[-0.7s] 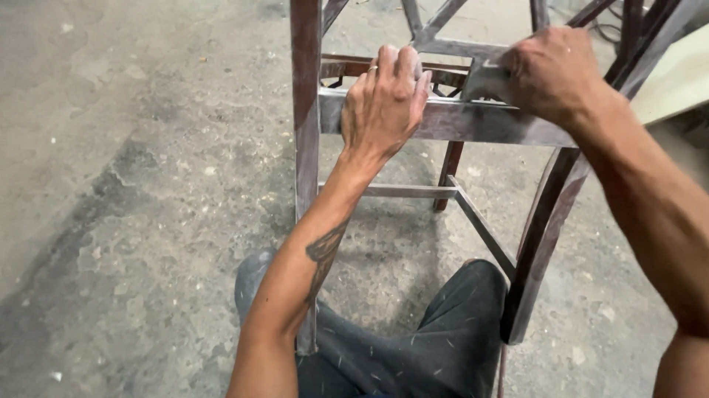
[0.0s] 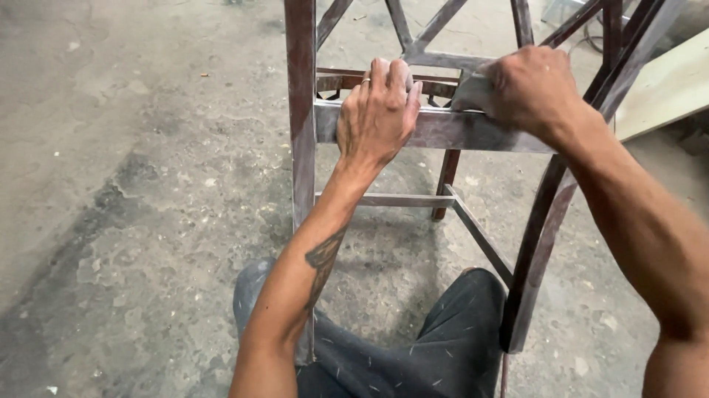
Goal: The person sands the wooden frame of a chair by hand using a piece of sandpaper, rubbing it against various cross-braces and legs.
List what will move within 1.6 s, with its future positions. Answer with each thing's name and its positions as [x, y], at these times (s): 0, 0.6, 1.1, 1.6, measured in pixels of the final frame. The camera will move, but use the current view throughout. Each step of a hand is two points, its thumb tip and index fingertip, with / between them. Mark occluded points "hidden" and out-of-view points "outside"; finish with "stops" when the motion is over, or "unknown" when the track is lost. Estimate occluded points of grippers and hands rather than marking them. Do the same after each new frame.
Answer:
gray sandpaper piece: [474, 92] [494, 77] [494, 65] [491, 55]
right hand: [476, 90]/[511, 101] [466, 75]/[498, 87] [465, 64]/[505, 71] [468, 61]/[518, 60]

